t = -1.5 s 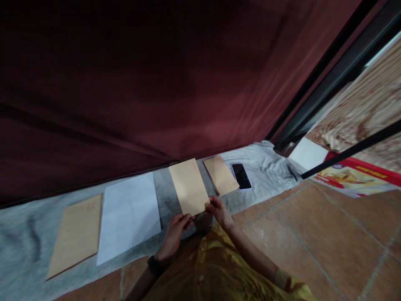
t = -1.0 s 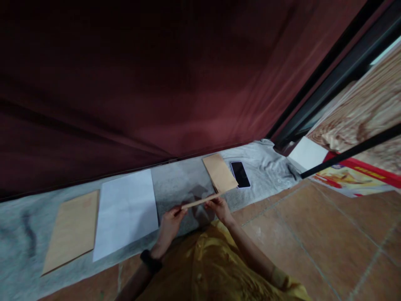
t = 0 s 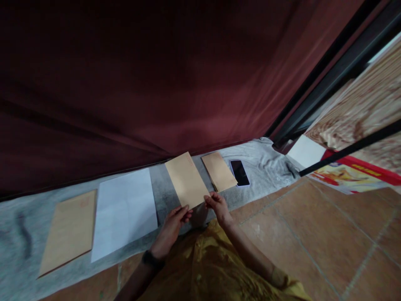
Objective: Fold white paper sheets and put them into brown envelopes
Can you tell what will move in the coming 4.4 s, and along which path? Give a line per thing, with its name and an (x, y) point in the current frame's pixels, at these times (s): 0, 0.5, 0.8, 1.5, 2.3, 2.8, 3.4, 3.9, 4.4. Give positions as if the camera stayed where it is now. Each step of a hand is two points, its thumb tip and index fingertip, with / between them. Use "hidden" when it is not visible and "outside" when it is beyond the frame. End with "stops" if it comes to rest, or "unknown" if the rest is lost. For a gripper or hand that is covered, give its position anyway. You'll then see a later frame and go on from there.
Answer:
small brown envelope: (187, 181) (193, 169) (176, 183) (183, 186) (183, 185) (186, 192) (190, 189) stops
left hand: (191, 207)/(190, 210) (190, 200)/(193, 199) (196, 200)/(195, 198) (190, 210)/(185, 210) (191, 208)/(184, 199) (189, 215)/(188, 213) (188, 210)/(184, 204) (187, 210)/(183, 202) (196, 219)/(199, 210)
right hand: (205, 196)/(206, 200) (200, 196)/(196, 193) (195, 207)/(187, 192) unknown

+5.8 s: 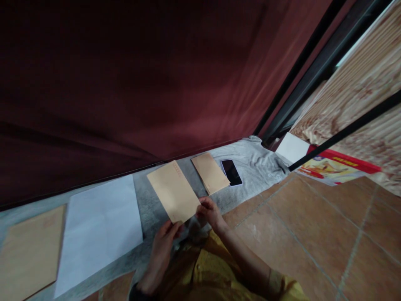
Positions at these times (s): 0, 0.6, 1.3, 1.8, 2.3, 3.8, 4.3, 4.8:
small brown envelope: (174, 192) (175, 198) (176, 198) (178, 197) (181, 197) (209, 172) stops
left hand: (181, 222)/(182, 220) (180, 224)/(177, 220) (179, 224)/(178, 221) (183, 224)/(178, 224) (189, 225)/(187, 221) (198, 220)/(196, 218) (200, 209)/(199, 205) (206, 194)/(205, 183)
right hand: (197, 207)/(198, 206) (212, 198)/(209, 195) (228, 188)/(227, 182) (215, 198)/(212, 201) (203, 208)/(201, 212) (217, 182)/(220, 188) (217, 183)/(218, 190) unknown

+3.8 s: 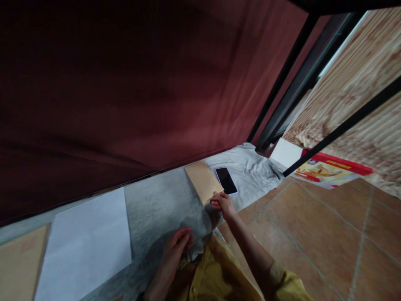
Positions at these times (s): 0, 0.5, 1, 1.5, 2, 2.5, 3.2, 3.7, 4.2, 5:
white paper sheet: (87, 242) (87, 242) (87, 242) (87, 242) (87, 242) (87, 242) (78, 252) (81, 252) (151, 226) (167, 219)
left hand: (192, 233)/(190, 231) (195, 221)/(194, 217) (201, 205)/(200, 193) (202, 204)/(203, 195) (200, 211)/(201, 201) (186, 238)/(189, 228) (131, 267)/(106, 257) (117, 273)/(119, 257) (178, 256)/(182, 238) (172, 257)/(177, 233)

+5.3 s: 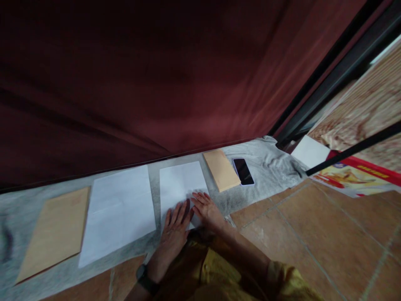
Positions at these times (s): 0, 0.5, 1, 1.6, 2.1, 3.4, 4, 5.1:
left hand: (182, 227)/(192, 211) (185, 210)/(188, 201) (182, 194)/(175, 184) (187, 178)/(180, 169) (184, 209)/(181, 194) (175, 237)/(178, 220) (166, 213)/(166, 215) (167, 206)/(165, 203)
right hand: (194, 208)/(189, 200) (191, 205)/(187, 195) (192, 200)/(191, 187) (194, 201)/(194, 187) (194, 201)/(194, 187) (216, 211)/(209, 209) (211, 201)/(208, 198) (211, 197)/(210, 189)

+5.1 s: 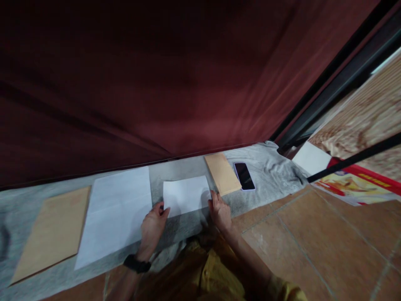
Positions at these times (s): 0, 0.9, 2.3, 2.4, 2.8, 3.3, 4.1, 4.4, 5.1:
left hand: (167, 208)/(165, 206) (166, 208)/(163, 199) (185, 197)/(183, 183) (184, 196)/(184, 182) (180, 198)/(172, 187) (185, 216)/(184, 201) (191, 222)/(192, 208) (181, 218)/(181, 203) (183, 223)/(188, 208)
right hand: (212, 201)/(211, 192) (192, 205)/(194, 192) (189, 199)/(191, 186) (185, 196)/(187, 184) (192, 196)/(194, 184) (195, 196)/(197, 183) (190, 182)/(189, 177) unknown

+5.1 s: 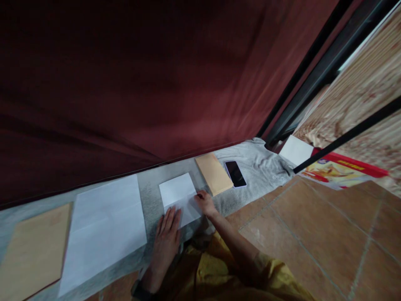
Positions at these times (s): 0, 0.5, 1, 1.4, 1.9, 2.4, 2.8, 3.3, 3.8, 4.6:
left hand: (178, 229)/(181, 212) (180, 230)/(182, 217) (180, 230)/(183, 216) (181, 230)/(183, 215) (181, 230)/(182, 215) (181, 229)/(183, 216) (191, 211)/(189, 198) (177, 232)/(179, 216) (168, 231)/(176, 223) (168, 223)/(170, 223)
right hand: (197, 197)/(193, 197) (176, 215)/(170, 213) (166, 200)/(162, 192) (174, 188)/(173, 179) (189, 206)/(188, 194) (192, 227)/(186, 213) (191, 227)/(187, 214) (193, 225)/(188, 216) (202, 221)/(192, 214) (199, 209)/(193, 210)

